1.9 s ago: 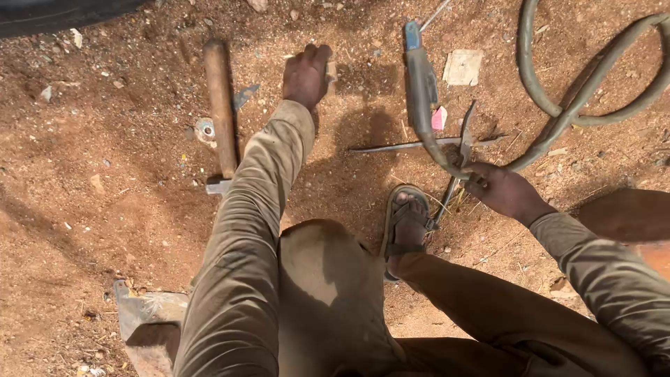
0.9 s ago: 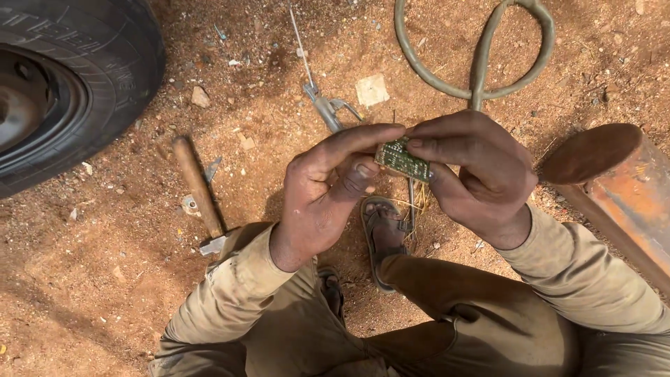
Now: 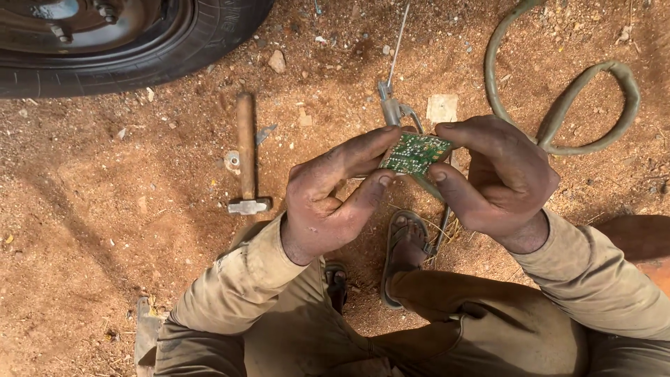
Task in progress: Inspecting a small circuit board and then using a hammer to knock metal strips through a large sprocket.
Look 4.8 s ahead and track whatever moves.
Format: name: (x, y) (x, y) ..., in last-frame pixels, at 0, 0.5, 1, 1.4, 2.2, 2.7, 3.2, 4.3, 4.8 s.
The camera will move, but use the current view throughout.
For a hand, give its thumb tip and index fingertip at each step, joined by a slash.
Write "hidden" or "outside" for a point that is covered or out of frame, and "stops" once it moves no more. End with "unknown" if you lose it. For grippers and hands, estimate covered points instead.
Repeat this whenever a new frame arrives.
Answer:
small circuit board: (416, 154) (400, 162) (375, 163) (366, 168) (353, 177) (369, 190) (372, 183) (371, 175) (382, 177)
left hand: (386, 175)/(390, 133) (383, 174)/(384, 145) (364, 170)/(364, 130) (365, 203)/(360, 122) (348, 206)/(367, 124) (368, 222)/(382, 147) (369, 221)/(386, 143) (376, 211)/(386, 136) (376, 201)/(393, 135)
right hand: (434, 163)/(451, 125) (412, 173)/(426, 150) (396, 180)/(406, 166) (376, 185)/(387, 183) (371, 194)/(371, 187) (374, 206)/(374, 185) (372, 204)/(374, 183) (381, 195)/(381, 178) (414, 175)/(401, 160)

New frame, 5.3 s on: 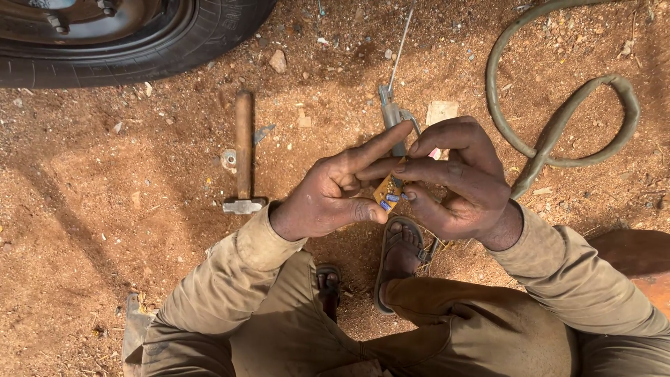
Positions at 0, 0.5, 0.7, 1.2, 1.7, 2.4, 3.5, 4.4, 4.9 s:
small circuit board: (390, 191) (387, 192) (391, 179) (398, 184) (392, 171) (388, 176) (430, 193) (422, 195) (381, 144)
left hand: (381, 218)/(403, 128) (379, 222)/(395, 140) (396, 230)/(397, 132) (405, 211)/(398, 150) (383, 202)/(398, 142) (375, 192)/(405, 144) (441, 222)/(444, 158) (432, 223)/(432, 157) (388, 178)/(390, 110)
right hand: (406, 190)/(404, 169) (395, 187)/(401, 168) (395, 187)/(406, 176) (408, 172)/(435, 165) (401, 178)/(432, 174) (403, 188)/(433, 179) (462, 198)/(459, 175) (454, 208)/(452, 183) (425, 158)/(426, 140)

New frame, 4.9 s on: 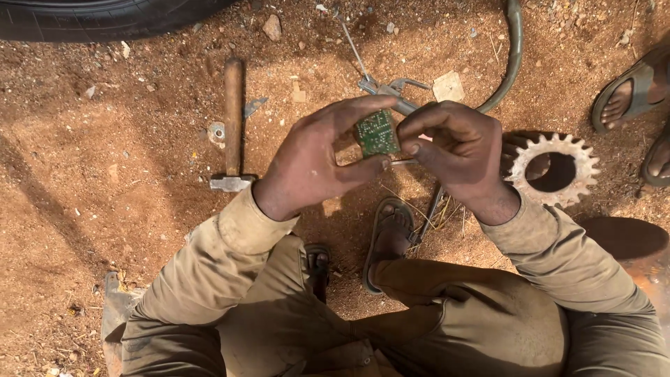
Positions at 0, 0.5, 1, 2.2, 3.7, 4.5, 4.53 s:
small circuit board: (377, 133) (268, 125) (220, 122) hidden hidden hidden hidden
wooden-handled hammer: (233, 125) (233, 125) (233, 125) (411, 174) (462, 323) stops
large metal sprocket: (551, 170) (551, 170) (551, 170) (551, 170) (667, 225) (649, 220) (645, 219)
pair of flat metal strips: hidden hidden hidden (572, 255) (525, 191) (434, 224) (434, 224)
left hand: (385, 169)/(388, 96) (244, 180)/(233, 169) (212, 132)/(231, 127) (365, 165)/(385, 146) (501, 206)/(553, 170) (515, 198)/(564, 172) (514, 197)/(564, 172)
right hand: (423, 147)/(424, 128) (387, 179)/(387, 170) (400, 218)/(394, 201) (458, 221)/(425, 215) (506, 213)/(528, 224) (470, 254)/(471, 255) (481, 257)/(484, 259)

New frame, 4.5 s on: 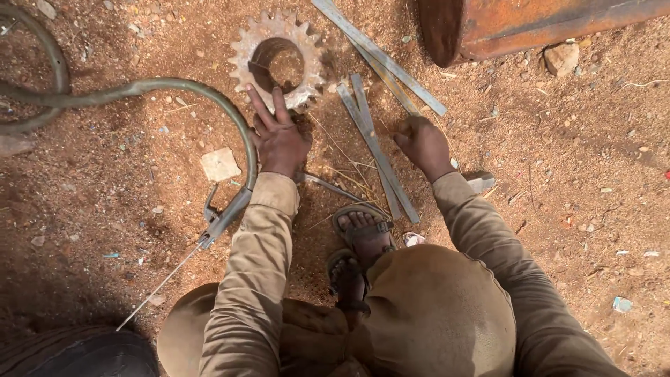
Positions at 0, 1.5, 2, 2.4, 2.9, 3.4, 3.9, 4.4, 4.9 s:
wooden-handled hammer: (478, 185) (478, 185) (451, 215) (430, 192) (287, 92) (309, 77) (309, 84) (289, 109) (299, 66)
large metal sprocket: (277, 64) (226, 73) stops
flat metal strip: (379, 55) (318, 100) (278, 94) (275, 87) (275, 100) (280, 113) (250, 92) (267, 92) (283, 100)
rusty flat metal strip: (392, 84) (318, 86) (303, 123) stops
left hand: (306, 133)/(270, 85) (325, 140)/(328, 125) (280, 129)/(297, 131) (293, 149)/(304, 153) (292, 151)/(303, 149) (295, 165)/(309, 168) (251, 119)/(275, 120) (285, 138)/(297, 142) (294, 158)/(297, 153)
right hand: (394, 144)/(401, 134) (337, 155)/(332, 139) (466, 219)/(489, 211) (424, 198)/(425, 200) (260, 85)/(273, 69) (286, 56)/(298, 32) (290, 72)/(297, 56) (272, 96)/(272, 65) (276, 56)/(282, 48)

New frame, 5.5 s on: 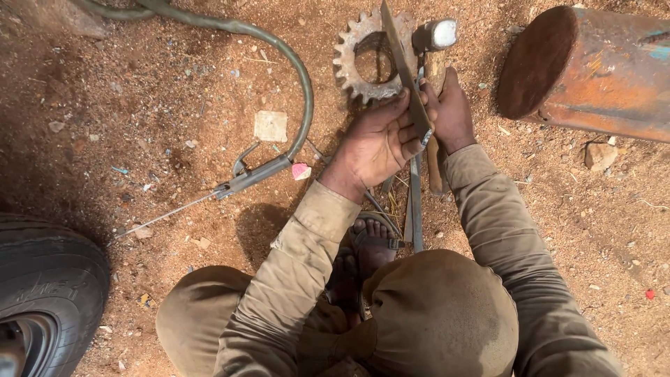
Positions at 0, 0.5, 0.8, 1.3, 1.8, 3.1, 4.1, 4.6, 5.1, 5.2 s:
wooden-handled hammer: (434, 99) (435, 104) (416, 105) (439, 84) (444, 105) (438, 111) (426, 118) (435, 99) (446, 71) (442, 79)
flat metal strip: (406, 73) (380, 91) (380, 98) (389, 98) (408, 71) (415, 64) (391, 103) (482, 141) (346, 90) (360, 78)
left hand: (401, 96)/(425, 100) (381, 142)/(388, 149) (370, 154)/(375, 151) (372, 160)/(379, 166) (407, 96)/(428, 100) (407, 73)/(430, 91) (385, 149)/(394, 160) (374, 140)/(379, 138) (337, 142)/(343, 145) (342, 144)/(343, 138)
right hand: (424, 84)/(437, 84) (425, 86)/(426, 86) (404, 97)/(416, 89) (425, 68)/(429, 66) (431, 88)/(435, 83) (423, 92)/(429, 80) (408, 115)/(429, 86) (417, 115)/(432, 110) (435, 91)/(459, 72) (434, 102)/(445, 84)

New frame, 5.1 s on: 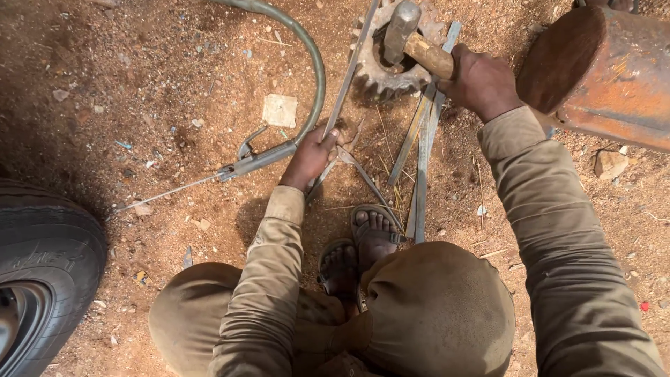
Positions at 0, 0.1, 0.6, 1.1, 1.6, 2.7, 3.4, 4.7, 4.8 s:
wooden-handled hammer: (450, 66) (446, 74) (467, 88) (437, 67) (434, 112) (428, 110) (430, 68) (436, 78) (434, 80)
flat metal strip: (348, 82) (362, 70) (373, 59) (376, 89) (394, 87) (373, 94) (379, 105) (411, 41) (408, 47)
left hand: (337, 135)/(343, 138) (342, 137)/(343, 131) (357, 138)/(354, 124) (364, 154)/(356, 156) (388, 110)/(402, 116) (373, 153)/(387, 167) (376, 171)/(385, 186) (407, 70)/(430, 74) (405, 73)/(427, 77)
right hand: (438, 86)/(463, 67) (436, 97)/(449, 79) (445, 86)/(467, 76) (433, 75)/(459, 52) (420, 116)/(438, 98) (416, 126)/(438, 108) (413, 84)/(435, 49) (422, 95)/(429, 90) (424, 93)/(428, 89)

